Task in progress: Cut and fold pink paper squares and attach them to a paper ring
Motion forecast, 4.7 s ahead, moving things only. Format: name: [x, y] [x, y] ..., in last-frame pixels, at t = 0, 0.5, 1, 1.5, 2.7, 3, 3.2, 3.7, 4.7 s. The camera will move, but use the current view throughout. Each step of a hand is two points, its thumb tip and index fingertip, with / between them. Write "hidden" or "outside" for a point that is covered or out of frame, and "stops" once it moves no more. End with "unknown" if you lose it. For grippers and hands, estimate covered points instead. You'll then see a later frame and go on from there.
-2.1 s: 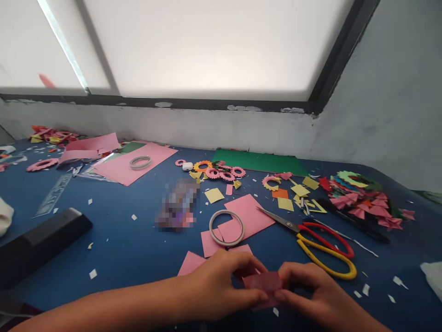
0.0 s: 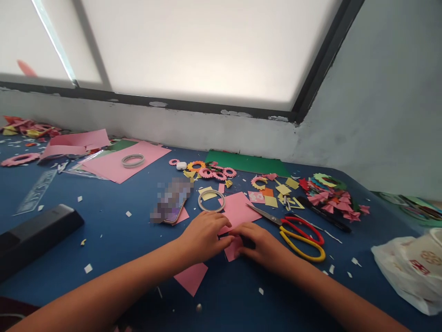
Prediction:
red and yellow scissors: [285, 225] [285, 225] [284, 226] [284, 224] [290, 227] [289, 225] [290, 226] [288, 232] [283, 238]
plain pink paper square: [233, 247] [234, 234] [230, 239] [230, 239] [229, 236] [225, 226] [224, 226] [223, 218] [227, 222]
left hand: [233, 238]/[232, 229] [240, 240]/[238, 239] [241, 239]/[238, 244] [241, 242]/[236, 245] [236, 239]/[235, 245] [236, 231]/[235, 234] [233, 225]/[233, 232] [224, 220]/[227, 228] [227, 228]/[234, 232]
right hand: [237, 253]/[226, 238] [237, 243]/[241, 217] [292, 238]/[300, 236] [286, 235]/[286, 223] [281, 232]/[296, 237] [279, 233]/[296, 238] [280, 234]/[298, 238] [280, 243]/[299, 244] [276, 255]/[291, 247]

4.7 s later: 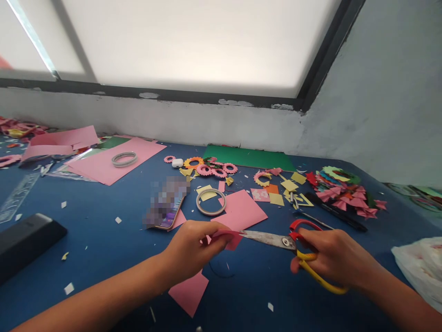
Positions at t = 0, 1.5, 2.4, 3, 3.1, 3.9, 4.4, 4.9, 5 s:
plain pink paper square: [229, 238] [229, 236] [228, 239] [230, 244] [230, 244] [231, 244] [231, 249] stops
left hand: [229, 236]/[237, 241] [227, 233]/[229, 244] [227, 236]/[234, 241] [229, 242]/[237, 249] [229, 243]/[237, 249] [229, 242]/[237, 249] [228, 247]/[239, 252] [228, 250]/[241, 257] [228, 251]/[241, 257]

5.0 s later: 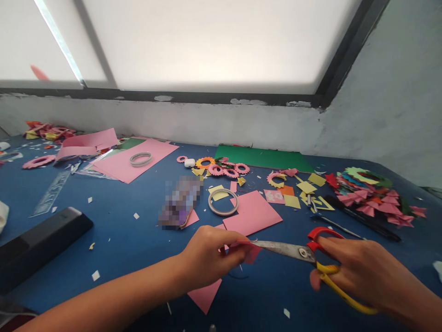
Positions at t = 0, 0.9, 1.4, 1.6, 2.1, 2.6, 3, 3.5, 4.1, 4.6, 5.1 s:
plain pink paper square: [247, 250] [246, 254] [247, 254] [248, 254] [248, 254] [249, 255] [249, 256] [250, 257] [250, 260] stops
left hand: [242, 250]/[256, 258] [243, 251]/[255, 258] [244, 252]/[256, 260] [243, 253]/[256, 261] [242, 253]/[255, 260] [244, 253]/[255, 262] [244, 253]/[255, 263] [245, 255]/[255, 265] [245, 257]/[256, 268] stops
right hand: [302, 270]/[324, 262] [299, 271]/[324, 264] [300, 274]/[322, 261] [299, 274]/[323, 261] [298, 275]/[324, 261] [301, 278]/[324, 264] [298, 278]/[325, 264] [298, 279]/[324, 264] [296, 279]/[320, 262] stops

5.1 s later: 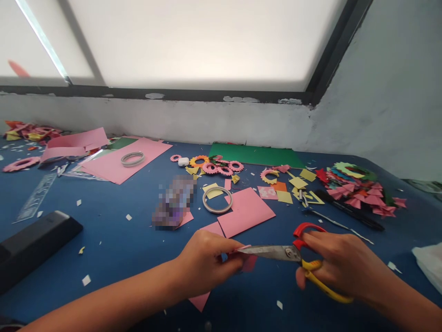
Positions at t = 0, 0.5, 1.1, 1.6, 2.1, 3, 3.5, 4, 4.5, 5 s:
red and yellow scissors: [297, 254] [297, 254] [296, 255] [296, 252] [300, 245] [298, 250] [301, 248] [298, 252] [300, 251] [303, 253]
left hand: [239, 257]/[252, 266] [239, 258]/[252, 267] [239, 259]/[251, 269] [242, 257]/[245, 271] [247, 250]/[238, 268] [242, 253]/[239, 269] [242, 251]/[242, 268] [240, 254]/[241, 270] [242, 250]/[245, 266] [240, 251]/[245, 266]
right hand: [287, 272]/[311, 257] [288, 274]/[312, 257] [288, 275]/[309, 255] [288, 270]/[309, 255] [290, 266]/[317, 252] [290, 269]/[309, 249] [293, 266]/[316, 252] [291, 271]/[312, 254] [295, 273]/[317, 257] [298, 273]/[321, 259]

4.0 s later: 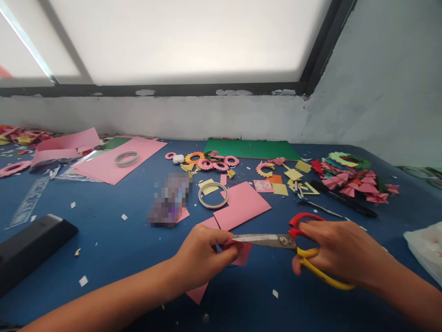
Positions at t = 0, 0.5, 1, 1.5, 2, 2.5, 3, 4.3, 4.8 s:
red and yellow scissors: [291, 243] [294, 241] [297, 243] [294, 244] [289, 244] [290, 244] [289, 242] [292, 236] [302, 223]
left hand: [234, 248]/[235, 263] [236, 244]/[239, 260] [235, 245]/[240, 260] [235, 245]/[238, 260] [236, 246]/[240, 260] [236, 245]/[234, 262] [237, 245]/[240, 257] [241, 250]/[238, 260] [200, 198]/[192, 182]
right hand: [285, 261]/[305, 244] [290, 263]/[310, 246] [292, 263]/[315, 249] [288, 266]/[307, 249] [282, 265]/[301, 248] [284, 265]/[301, 247] [284, 264]/[303, 250] [284, 254]/[306, 249] [296, 231]/[308, 232]

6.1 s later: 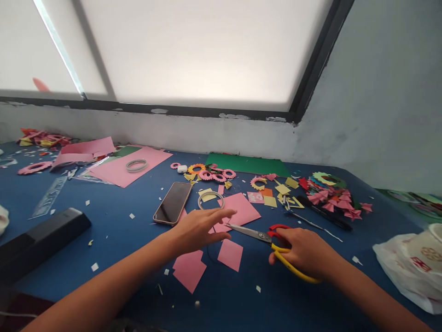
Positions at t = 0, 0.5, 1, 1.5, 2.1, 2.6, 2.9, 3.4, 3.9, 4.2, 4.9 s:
red and yellow scissors: [271, 240] [276, 234] [277, 218] [275, 219] [275, 218] [274, 218] [275, 218] [276, 217] [279, 222] [278, 223] [285, 228]
plain pink paper square: [206, 231] [206, 231] [206, 231] [206, 231] [206, 228] [217, 231] [230, 254] stops
plain pink paper square: [190, 272] [190, 272] [190, 272] [190, 272] [190, 272] [190, 272] [190, 272] [194, 267] [216, 236] [212, 229] [226, 222]
plain pink paper square: [186, 259] [186, 259] [186, 259] [186, 259] [186, 259] [186, 259] [186, 259] [189, 255] [213, 225] [213, 243] [213, 245]
left hand: [228, 235]/[234, 214] [207, 202]/[211, 205] [194, 197]/[194, 194] [206, 241]/[214, 216] [201, 233]/[212, 214] [220, 238]/[226, 224] [221, 259]/[232, 237] [188, 256]/[187, 250] [212, 231]/[206, 231] [215, 222]/[209, 223] [229, 224]/[229, 228]
right hand: [267, 251]/[282, 250] [272, 243]/[287, 245] [280, 228]/[280, 218] [279, 228]/[279, 219] [280, 225]/[280, 218] [279, 226]/[282, 218] [279, 226]/[282, 219] [279, 226]/[282, 219] [274, 229]/[281, 228] [272, 228]/[286, 235] [274, 241]/[293, 227]

